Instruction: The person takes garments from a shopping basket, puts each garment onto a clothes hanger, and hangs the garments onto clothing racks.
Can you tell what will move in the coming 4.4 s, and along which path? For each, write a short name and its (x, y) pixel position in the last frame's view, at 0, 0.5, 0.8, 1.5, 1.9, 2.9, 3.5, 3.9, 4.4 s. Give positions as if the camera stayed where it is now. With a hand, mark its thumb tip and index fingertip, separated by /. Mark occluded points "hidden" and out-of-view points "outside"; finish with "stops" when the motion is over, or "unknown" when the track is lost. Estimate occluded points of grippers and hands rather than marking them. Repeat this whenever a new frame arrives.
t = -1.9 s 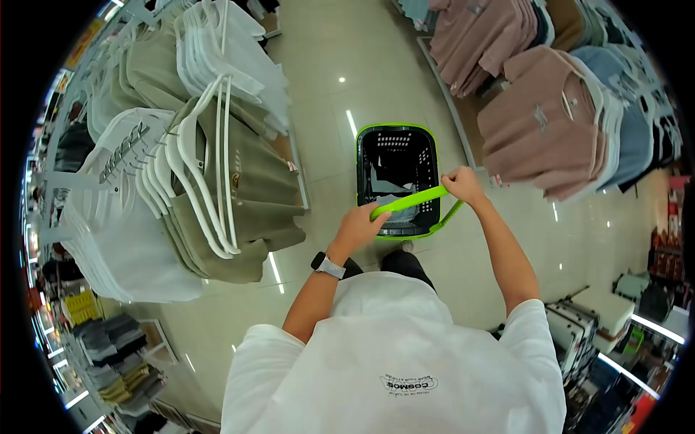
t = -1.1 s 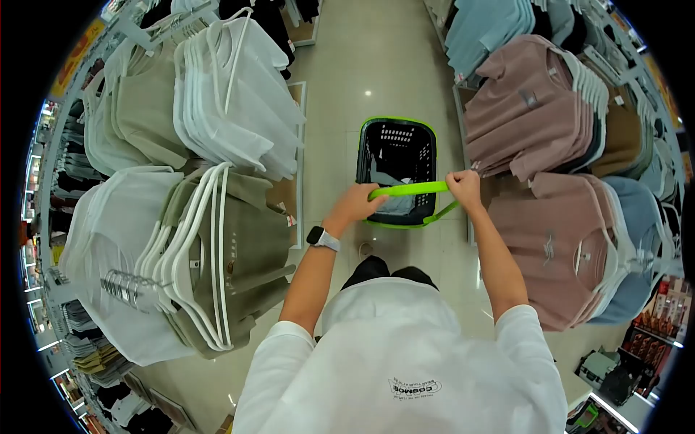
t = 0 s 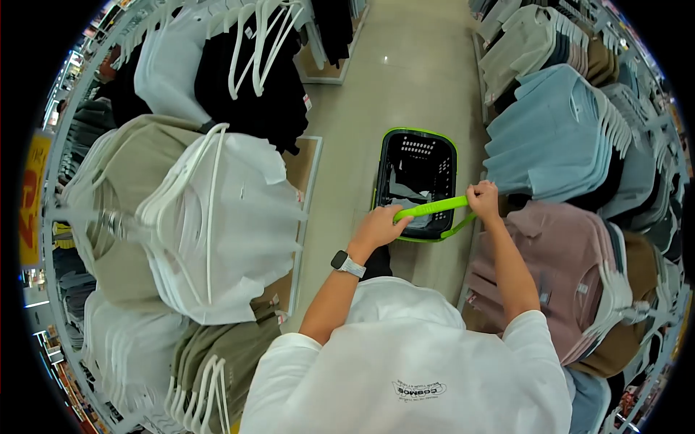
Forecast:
black shopping basket with green rim and handle: (416, 183) (421, 97) (433, 74) (415, 26) (416, 50) (407, 74) stops
light gray T-shirt: (412, 214) (412, 214) (412, 214) (412, 214) (412, 214) (412, 129) (420, 85) (427, 27) (420, 11)
left hand: (410, 217)/(401, 215) (422, 130)/(412, 134) (427, 98)/(418, 103) (399, 37)/(395, 34) (403, 71)/(402, 68) (399, 128)/(393, 129) (426, 82)/(422, 85) (434, 28)/(432, 27) (414, 15)/(412, 14)
right hand: (471, 188)/(476, 196) (471, 110)/(476, 117) (470, 86)/(474, 93) (449, 44)/(451, 39) (448, 46)/(446, 38) (400, 133)/(399, 131) (438, 96)/(438, 93) (444, 39)/(436, 35) (428, 4)/outside

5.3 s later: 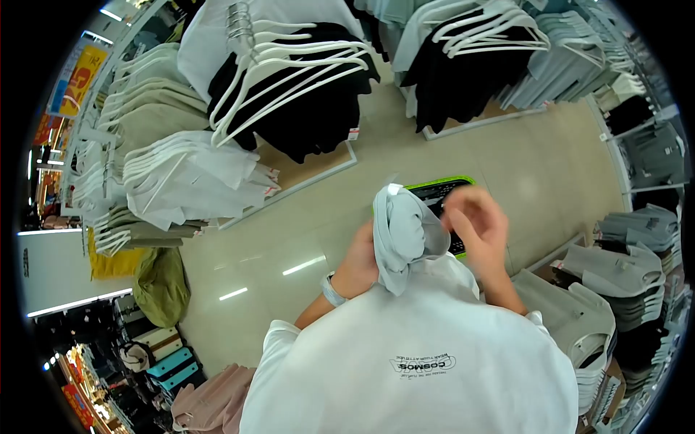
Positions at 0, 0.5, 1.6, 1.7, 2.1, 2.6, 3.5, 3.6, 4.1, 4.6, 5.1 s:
light gray T-shirt: (403, 233) (419, 229) (514, 185) (523, 186) (555, 171) (582, 164) (601, 144) (601, 145) (596, 118) (596, 83) (607, 81)
left hand: (388, 220)/(407, 211) (388, 210)/(404, 195) (543, 154)/(550, 159) (563, 154)/(569, 158) (524, 161)/(530, 157) (595, 150)/(590, 152) (640, 141)/(638, 141) (639, 143)/(637, 141) (625, 98)/(623, 99) (618, 72)/(617, 73) (626, 68)/(624, 68)
right hand: (449, 221)/(447, 198) (493, 214)/(489, 215) (565, 203)/(556, 196) (569, 203)/(567, 202) (616, 145)/(617, 155) (613, 142)/(613, 149) (609, 133)/(613, 148) (609, 134)/(612, 145) (614, 114)/(613, 119) (626, 94)/(623, 89) (619, 78)/(622, 78)

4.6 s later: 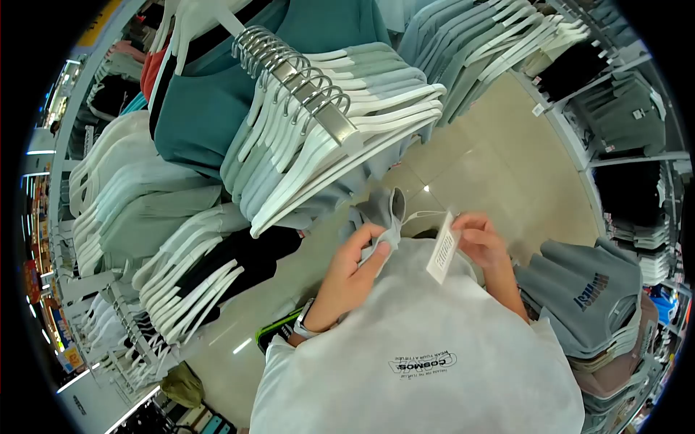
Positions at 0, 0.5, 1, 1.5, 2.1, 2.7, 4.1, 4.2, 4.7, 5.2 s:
light gray T-shirt: (382, 222) (411, 224) (429, 234) (402, 212) (405, 208) (382, 248) (407, 216) (414, 215) (418, 228) (361, 298)
white clothes hanger: hidden (354, 125) (354, 125) (354, 125) (354, 125) (365, 119) (490, 170) (488, 171) (465, 191) (446, 197)
left hand: (389, 246)/(391, 242) (415, 238)/(413, 228) (433, 260)/(430, 252) (311, 257)/(316, 250) (356, 255)/(350, 266) (387, 255)/(385, 257) (389, 231)/(385, 221) (397, 231)/(393, 221) (415, 218)/(403, 241) (429, 202)/(415, 228)
right hand: (469, 232)/(459, 222) (437, 207)/(445, 209) (440, 185)/(428, 182) (472, 149)/(464, 146) (460, 155)/(459, 148) (378, 117)/(371, 102) (551, 144)/(549, 132) (549, 146)/(546, 133) (491, 179)/(493, 165) (481, 196)/(489, 179)

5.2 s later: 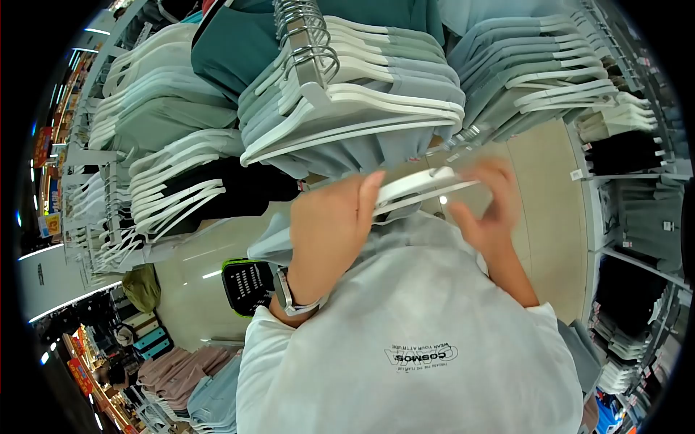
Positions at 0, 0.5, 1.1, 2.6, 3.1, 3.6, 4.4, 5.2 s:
light gray T-shirt: (280, 239) (360, 212) (378, 214) (373, 207) (393, 207) (402, 200) (432, 191) (520, 177)
white clothes hanger: (413, 188) (408, 195) (370, 197) (367, 197) (377, 197) (394, 172) (466, 162) (528, 122)
bunch of empty white hangers: (342, 116) (342, 116) (342, 116) (342, 116) (342, 116) (342, 116) (342, 116) (348, 154)
left hand: (380, 178)/(362, 200) (350, 185)/(345, 202) (278, 190)/(295, 215) (315, 183)/(326, 197) (333, 179)/(345, 184) (316, 170)/(319, 185) (324, 151)/(312, 161) (299, 155)/(293, 155)
right hand: (441, 196)/(460, 186) (412, 186)/(415, 180) (471, 174)/(459, 169) (438, 199)/(436, 187) (438, 216)/(431, 189) (469, 186)/(473, 175) (507, 185)/(516, 178) (567, 158)/(572, 153)

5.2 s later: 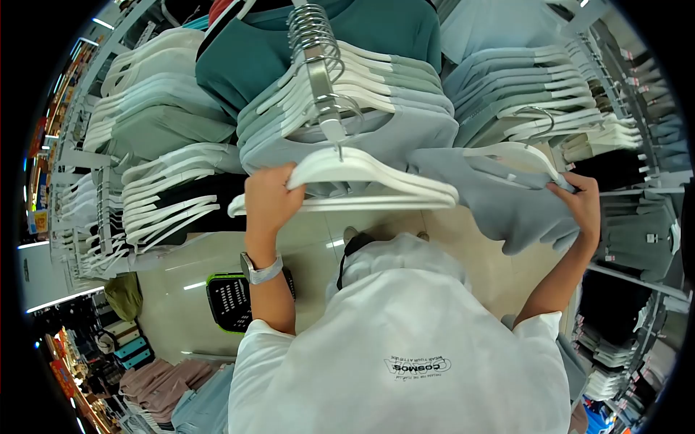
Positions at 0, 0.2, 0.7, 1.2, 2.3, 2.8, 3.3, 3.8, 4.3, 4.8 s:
light gray T-shirt: (505, 201) (474, 169) (357, 153) (353, 158) (387, 151) stops
white clothes hanger: (518, 155) (458, 129) (350, 127) (358, 128) hidden hidden hidden hidden hidden hidden
bunch of empty white hangers: (345, 179) (354, 189) (303, 185) stops
black T-shirt: hidden hidden hidden hidden (267, 300) (267, 300) (264, 301) (264, 301) (246, 325) (204, 314)
left hand: (302, 179)/(295, 179) (313, 191)/(305, 192) (276, 177)/(263, 167) (262, 193)/(261, 189) (278, 298)/(279, 297) (266, 329)/(270, 330) (271, 302)/(274, 302) (265, 308)/(276, 306) (235, 327)/(236, 320) (237, 350)/(229, 333)
right hand: (552, 187)/(557, 182) (506, 159)/(510, 150) (394, 133)/(399, 125) (427, 142)/(429, 134) (370, 253)/(372, 258) (269, 304)/(276, 301) (270, 299)/(268, 299) (269, 302)/(268, 300) (233, 329)/(245, 328) (188, 317)/(186, 305)

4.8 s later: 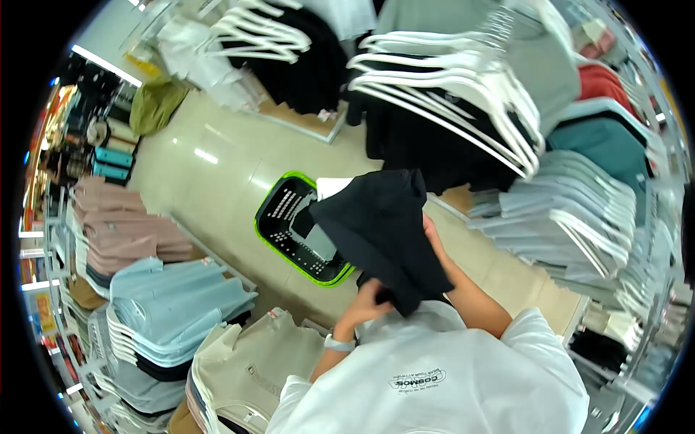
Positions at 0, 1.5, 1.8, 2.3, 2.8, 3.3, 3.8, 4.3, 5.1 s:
black T-shirt: (382, 233) (508, 285) (522, 272) (530, 306) (500, 329) (499, 325) (505, 296) (493, 290) (513, 308)
left hand: (389, 304)/(389, 277) (436, 266)/(446, 256) (453, 226)/(460, 219) (467, 274)/(461, 270) (519, 338)/(521, 337) (506, 326)/(506, 321) (514, 311)/(508, 312) (521, 313)/(511, 313) (525, 327)/(518, 322)
right hand: (397, 229)/(395, 210) (565, 299)/(558, 293) (586, 282)/(579, 286) (592, 321)/(580, 320) (540, 307)/(502, 321) (535, 311)/(525, 299) (532, 362)/(528, 350) (512, 300)/(497, 289) (536, 322)/(526, 316)

